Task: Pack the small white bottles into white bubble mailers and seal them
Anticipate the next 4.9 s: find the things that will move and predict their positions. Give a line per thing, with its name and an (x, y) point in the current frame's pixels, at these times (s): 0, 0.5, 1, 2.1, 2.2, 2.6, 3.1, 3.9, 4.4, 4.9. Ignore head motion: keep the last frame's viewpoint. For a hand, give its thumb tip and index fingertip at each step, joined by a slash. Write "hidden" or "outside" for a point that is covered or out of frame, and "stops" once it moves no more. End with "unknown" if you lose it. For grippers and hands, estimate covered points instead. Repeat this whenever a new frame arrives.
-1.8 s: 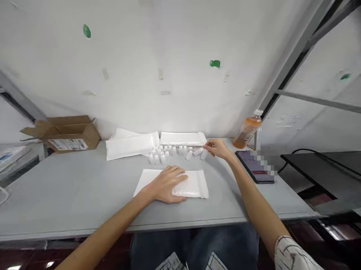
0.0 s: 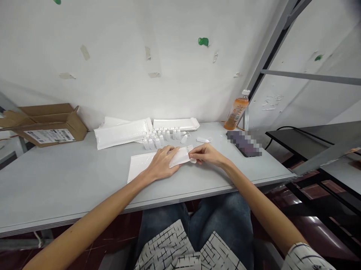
small white bottle: (184, 139) (184, 139) (184, 139) (184, 139) (184, 139) (187, 141) (193, 146) hidden hidden (187, 153)
left hand: (180, 163)/(182, 149) (178, 160)/(179, 144) (181, 166)/(183, 152) (179, 166)/(182, 152) (179, 165)/(181, 152) (178, 166)/(180, 153) (178, 165)/(181, 152) (177, 163)/(179, 150) (174, 166)/(174, 152) (169, 161)/(172, 160)
right hand: (190, 155)/(189, 158) (205, 138)/(206, 135) (208, 139)/(207, 140) (188, 156)/(186, 158) (191, 146)/(190, 150) (192, 139)/(186, 137) (199, 147)/(199, 148) (185, 152)/(184, 152) (185, 154)/(183, 156) (190, 151)/(191, 153)

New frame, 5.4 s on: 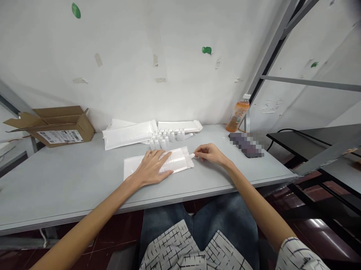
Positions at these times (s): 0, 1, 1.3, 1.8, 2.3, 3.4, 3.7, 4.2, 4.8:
white bubble mailer: (159, 164) (171, 161) (171, 161) (170, 156) (170, 159) (128, 132) (129, 132) (128, 134) (126, 131)
white bubble mailer: (180, 127) (180, 127) (180, 127) (180, 127) (180, 127) (180, 127) (178, 125) (178, 122) (179, 146)
left hand: (172, 169)/(172, 153) (183, 167)/(183, 154) (185, 167)/(184, 154) (182, 159)/(182, 147) (174, 170)/(179, 146) (138, 132)/(134, 123) (142, 138)/(137, 124) (134, 148)/(130, 129) (130, 120)/(132, 117)
right hand: (195, 154)/(195, 155) (194, 157)/(193, 157) (197, 162)/(195, 165) (201, 140)/(202, 142) (197, 138)/(197, 149) (201, 127)/(198, 125) (194, 129)/(191, 127) (196, 121)/(194, 121) (212, 144)/(204, 143)

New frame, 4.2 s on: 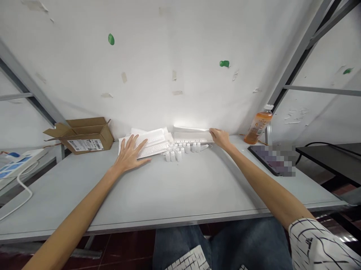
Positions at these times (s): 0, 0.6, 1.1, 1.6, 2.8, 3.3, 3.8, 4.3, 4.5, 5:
white bubble mailer: (193, 133) (199, 162) (189, 174) (184, 178) (183, 177) (177, 176) stops
small white bottle: hidden hidden (199, 147) (199, 147) (199, 147) (199, 147) (202, 148) (208, 162) (208, 167) (212, 173)
left hand: (150, 158)/(147, 140) (152, 134)/(152, 130) (214, 191)/(208, 173) (206, 194)/(202, 171) (203, 180)/(200, 163) (199, 181)/(198, 164) (198, 181)/(198, 164) (199, 179)/(198, 164) (200, 182)/(198, 166) (201, 186)/(200, 168)
right hand: (212, 132)/(209, 132) (234, 160)/(224, 158) (216, 147)/(212, 148) (210, 151)/(206, 146) (211, 172)/(210, 173) (209, 144)/(208, 145) (206, 140)/(205, 142) (211, 156)/(210, 157) (210, 162)/(209, 163) (216, 173)/(214, 173)

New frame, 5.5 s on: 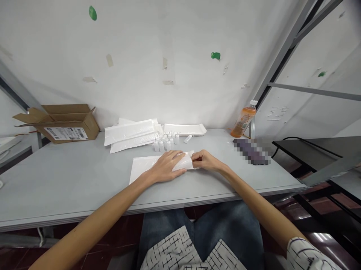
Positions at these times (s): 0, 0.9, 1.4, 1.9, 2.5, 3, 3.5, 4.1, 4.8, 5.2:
white bubble mailer: (164, 166) (162, 167) (164, 164) (163, 162) (157, 151) (142, 153) (129, 131) (136, 119) (135, 122) (133, 122)
white bubble mailer: (186, 129) (186, 129) (186, 129) (186, 129) (186, 129) (186, 129) (186, 129) (185, 130) (190, 120) (175, 169)
small white bottle: (187, 139) (188, 140) (197, 153) hidden hidden hidden hidden hidden hidden hidden
left hand: (185, 170)/(187, 154) (184, 175)/(184, 159) (185, 165)/(183, 152) (186, 164)/(185, 149) (179, 152)/(177, 135) (143, 161)/(154, 140) (143, 146)/(139, 123) (140, 133)/(144, 114) (133, 138)/(128, 117) (135, 157)/(140, 152)
right hand: (191, 165)/(193, 169) (194, 141)/(193, 140) (202, 154)/(201, 155) (190, 153)/(187, 153) (196, 127)/(192, 129) (179, 141)/(179, 148) (215, 129)/(211, 135) (197, 136)/(194, 134) (210, 131)/(209, 131) (197, 172)/(192, 174)

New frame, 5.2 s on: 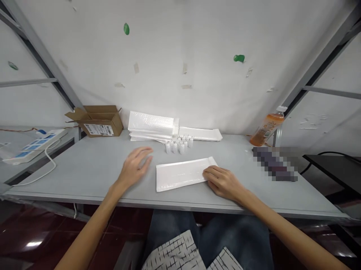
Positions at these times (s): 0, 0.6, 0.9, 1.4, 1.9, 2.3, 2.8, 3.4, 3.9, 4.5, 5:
white bubble mailer: (187, 173) (187, 171) (181, 169) (179, 170) (179, 169) (179, 169) (178, 167) stops
small white bottle: (191, 142) (191, 142) (191, 142) (193, 143) (215, 148) (214, 147) (213, 147) (217, 146) (212, 157) (213, 163) hidden
small white bottle: hidden hidden hidden (185, 144) (219, 155) stops
left hand: (151, 158)/(156, 153) (199, 186)/(199, 170) (192, 183)/(196, 167) (193, 187)/(195, 169) (192, 178)/(196, 166) (195, 183)/(197, 164) (193, 177)/(199, 166) (195, 180)/(200, 164) (195, 171)/(203, 156) stops
right hand: (209, 179)/(203, 180) (205, 142)/(202, 141) (190, 135)/(190, 133) (197, 136)/(194, 139) (224, 145)/(224, 148) (224, 147)/(221, 149) (224, 148)/(221, 151) (227, 145)/(225, 147) (217, 155)/(216, 157) (216, 165)/(215, 161) (221, 150)/(216, 144)

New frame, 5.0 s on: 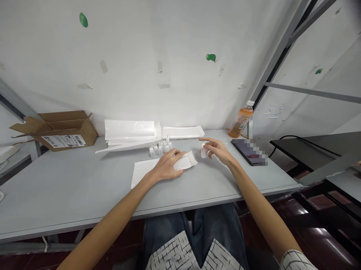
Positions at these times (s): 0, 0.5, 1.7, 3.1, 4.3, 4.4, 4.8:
white bubble mailer: (129, 146) (129, 146) (130, 137) (133, 123) stops
small white bottle: (203, 151) (193, 157) hidden hidden hidden hidden hidden
left hand: (181, 170)/(188, 154) (182, 169)/(188, 154) (121, 140)/(122, 138) (139, 139)/(135, 121) (137, 140)/(139, 136) (145, 152)/(145, 151) (150, 157)/(151, 154)
right hand: (203, 146)/(198, 141) (195, 151)/(193, 153) (196, 156)/(196, 160) (195, 154)/(198, 160) (195, 156)/(197, 160) (195, 156)/(197, 160) (192, 163)/(193, 161)

